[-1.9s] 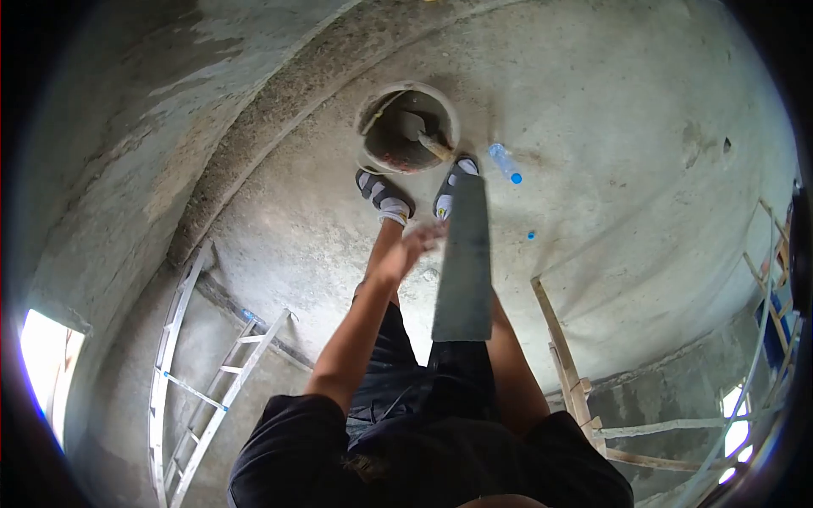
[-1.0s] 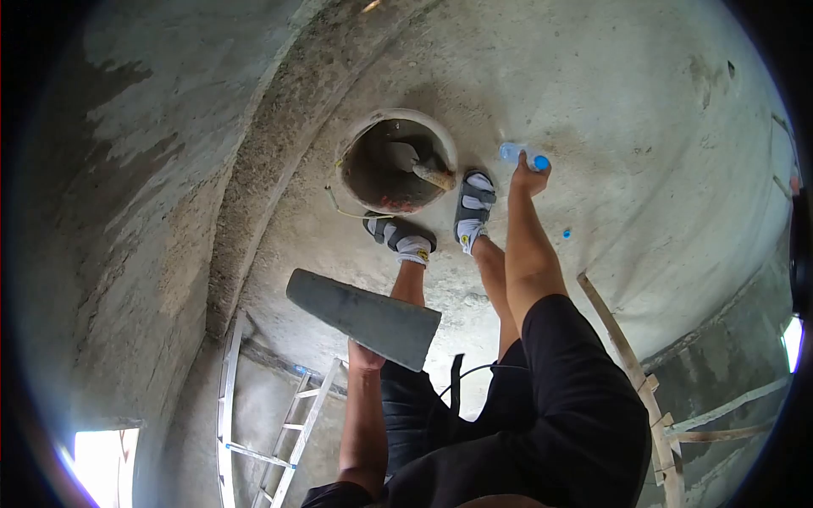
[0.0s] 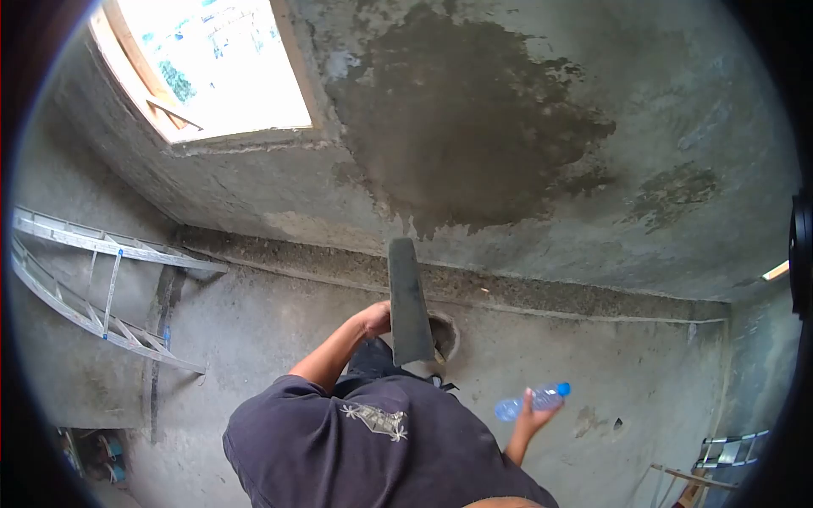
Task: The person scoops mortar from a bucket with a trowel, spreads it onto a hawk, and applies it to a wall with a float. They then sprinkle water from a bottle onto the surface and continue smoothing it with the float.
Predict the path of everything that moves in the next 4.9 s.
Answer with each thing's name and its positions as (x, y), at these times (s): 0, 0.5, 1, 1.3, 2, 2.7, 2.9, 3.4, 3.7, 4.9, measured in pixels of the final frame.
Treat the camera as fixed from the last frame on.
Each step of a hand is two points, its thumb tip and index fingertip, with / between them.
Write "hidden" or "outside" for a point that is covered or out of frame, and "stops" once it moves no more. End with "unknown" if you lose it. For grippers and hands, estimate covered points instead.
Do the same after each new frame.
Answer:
long steel plastering float: (409, 305) (317, 243) (301, 213) (303, 209) (294, 214) (297, 215) (303, 207) (296, 216) (294, 214) (311, 275)
clear water bottle with blue cap: (532, 401) (465, 193) (420, 124) (394, 128) (391, 122) (331, 219) (328, 200) (364, 104) (359, 103) (526, 296)
left hand: (406, 310)/(418, 312) (314, 244)/(326, 245) (299, 212)/(310, 213) (302, 209)/(312, 210) (290, 213)/(302, 215) (294, 212)/(305, 215) (300, 205)/(311, 210) (292, 214)/(304, 216) (290, 213)/(302, 214) (307, 275)/(320, 276)
right hand: (531, 392)/(560, 390) (442, 156)/(465, 149) (381, 71)/(395, 79) (364, 78)/(377, 85) (361, 76)/(367, 87) (331, 228)/(350, 209) (328, 206)/(348, 192) (346, 78)/(352, 89) (341, 75)/(349, 86) (526, 289)/(544, 284)

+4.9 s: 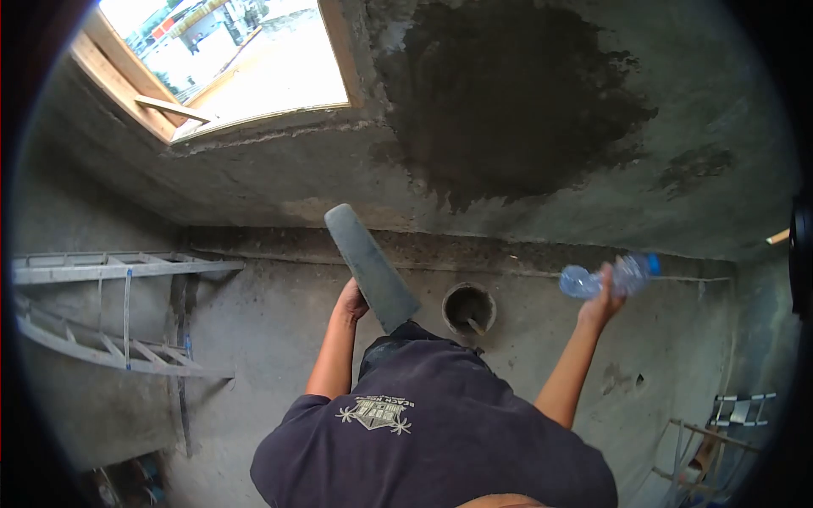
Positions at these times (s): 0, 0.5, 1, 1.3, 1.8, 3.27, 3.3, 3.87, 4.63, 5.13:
long steel plastering float: (372, 269) (430, 314) (424, 342) (412, 354) (412, 347) (432, 332) (435, 329) (468, 302) (456, 296) (512, 331)
clear water bottle with blue cap: (608, 277) (557, 357) (521, 346) (508, 342) stops
small wooden-handled trowel: (473, 323) (473, 323) (473, 323) (473, 323) (468, 316) (466, 336) (468, 338) (459, 349) (462, 330) (443, 326)
left hand: (369, 270)/(382, 269) (426, 310)/(438, 313) (419, 335)/(429, 337) (406, 349)/(414, 351) (405, 344)/(416, 345) (427, 329)/(432, 334) (430, 325)/(435, 330) (463, 297)/(470, 301) (451, 295)/(460, 295) (506, 328)/(511, 318)
right hand: (606, 269)/(617, 263) (544, 354)/(558, 349) (509, 353)/(513, 360) (504, 345)/(511, 351) (471, 324)/(477, 317) (485, 334)/(479, 336) (487, 337)/(481, 338) (488, 343)/(493, 335) (485, 322)/(481, 323) (492, 335)/(504, 331)

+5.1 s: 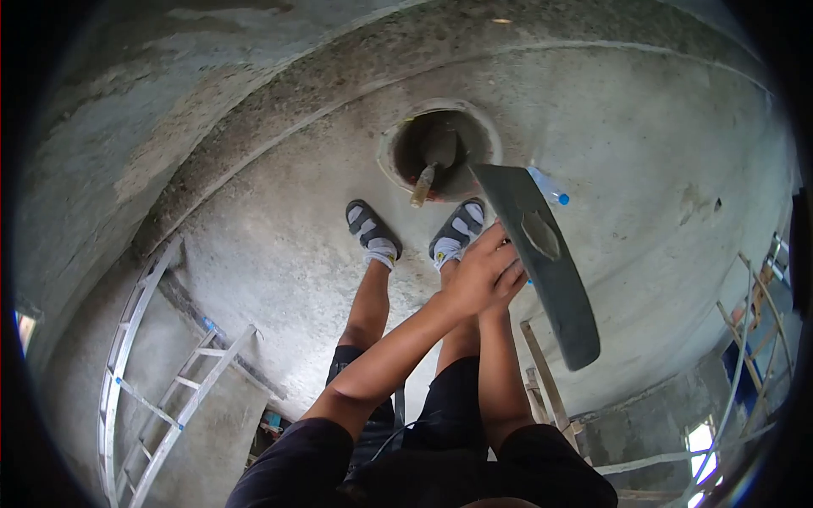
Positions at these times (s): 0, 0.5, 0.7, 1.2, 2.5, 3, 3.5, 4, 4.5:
long steel plastering float: (541, 258) (573, 274) (573, 260) (613, 289) hidden hidden hidden hidden hidden
round mortar bucket: (441, 151) (441, 151) (441, 151) (381, 205) (71, 362) (45, 330) (45, 336) (52, 339) (55, 349)
left hand: (520, 269)/(530, 241) (481, 259)/(476, 230) (413, 154)/(374, 131) (369, 230)/(362, 233) (61, 349)/(71, 356) (41, 323)/(49, 336) (38, 320)/(47, 335) (47, 327)/(55, 342) (46, 334)/(56, 348)
right hand: (495, 256)/(523, 237) (529, 262)/(545, 248) (554, 266)/(568, 243) (593, 348)/(600, 302) unknown

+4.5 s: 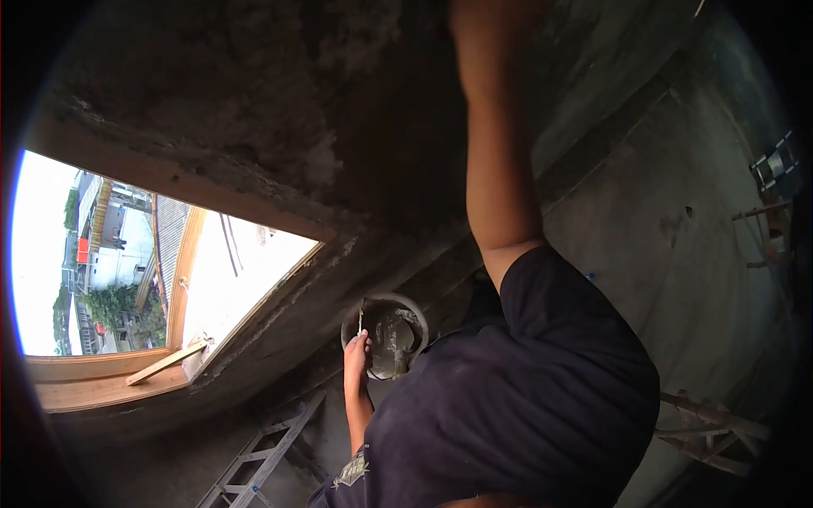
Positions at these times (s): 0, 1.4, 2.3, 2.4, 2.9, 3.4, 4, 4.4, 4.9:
long steel plastering float: hidden (382, 86) (476, 58) (417, 125) (353, 130) (421, 93) outside outside (489, 199)
round mortar bucket: (385, 335) (391, 334) (394, 322) (397, 323) (393, 322) (398, 322) (411, 306) (413, 307) (390, 321)
left hand: (364, 332)/(368, 345) (375, 340)/(379, 351) (376, 325)/(380, 336) (379, 325)/(383, 336) (374, 325)/(379, 335) (378, 327)/(383, 338) (388, 314)/(394, 325) (394, 311)/(402, 320) (380, 329)/(387, 337)
right hand: outside (376, 113)/(401, 111) (478, 82)/(487, 79) (431, 156)/(448, 136) (387, 157)/(412, 139) (443, 125)/(455, 124) (517, 14)/(521, 26) outside/(533, 1) (504, 208)/(515, 203)

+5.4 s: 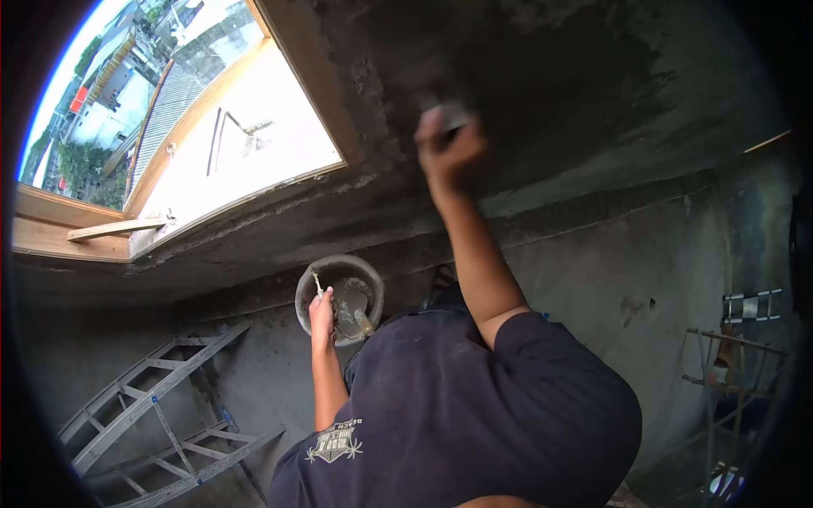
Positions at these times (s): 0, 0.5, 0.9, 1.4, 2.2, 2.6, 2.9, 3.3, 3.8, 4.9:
long steel plastering float: (438, 99) (549, 90) (426, 213) (454, 111) (608, 45) (637, 45) (563, 97) (470, 100) (514, 80) (477, 212)
round mortar bucket: (339, 300) (328, 307) (319, 312) (332, 312) (378, 259) (373, 266) (351, 286) (345, 283) (358, 273) (381, 272)
left hand: (329, 288)/(331, 298) (316, 300)/(320, 311) (305, 305)/(310, 317) (319, 298)/(324, 311) (356, 255)/(361, 268) (360, 256)/(362, 270) (351, 266)/(356, 278) (341, 268)/(350, 279) (348, 258)/(357, 269) (355, 268)/(361, 279)
right hand: (434, 112)/(448, 122) (547, 116)/(535, 124) (434, 230)/(448, 229) (459, 129)/(463, 130) (597, 66)/(588, 73) (624, 61)/(616, 72) (555, 99)/(562, 100) (480, 117)/(504, 103) (519, 99)/(538, 96) (490, 224)/(505, 223)

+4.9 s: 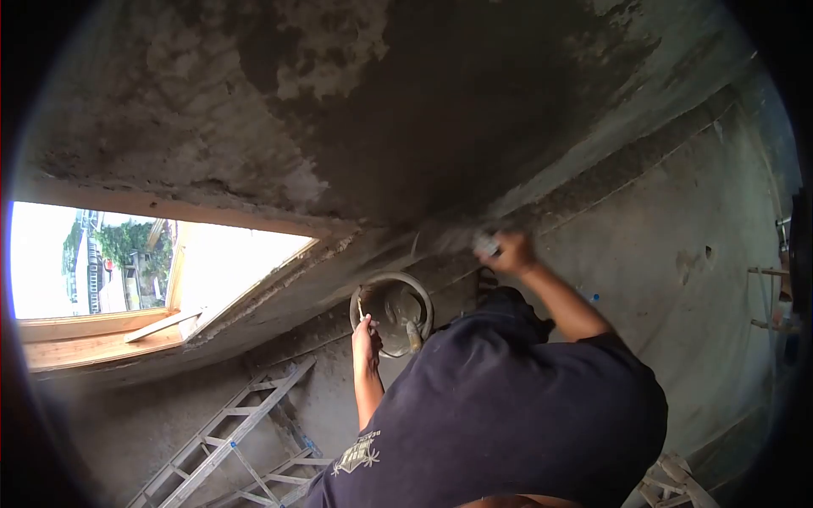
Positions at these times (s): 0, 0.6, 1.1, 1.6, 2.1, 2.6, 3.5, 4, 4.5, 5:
long steel plastering float: (464, 241) (351, 218) (542, 59) (463, 252) (515, 42) (449, 63) (376, 102) (382, 150) (361, 165) (369, 172)
round mortar bucket: (391, 315) (387, 319) (379, 328) (364, 328) (377, 325) (398, 302) (422, 294) (399, 294) (391, 319) (374, 337)
left hand: (366, 317)/(373, 326) (370, 308)/(374, 318) (359, 324)/(367, 331) (350, 319)/(352, 329) (363, 311)/(368, 323) (391, 294)/(394, 311) (426, 293)/(421, 307) (399, 296)/(401, 311) (366, 313)/(375, 325) (358, 334)/(370, 345)
right hand: (480, 252)/(498, 245) (367, 233)/(387, 220) (522, 42)/(529, 88) (476, 264)/(452, 243) (488, 76)/(497, 89) (430, 86)/(451, 72) (393, 134)/(423, 118) (416, 164)/(433, 148) (383, 184)/(413, 167) (397, 177)/(423, 149)

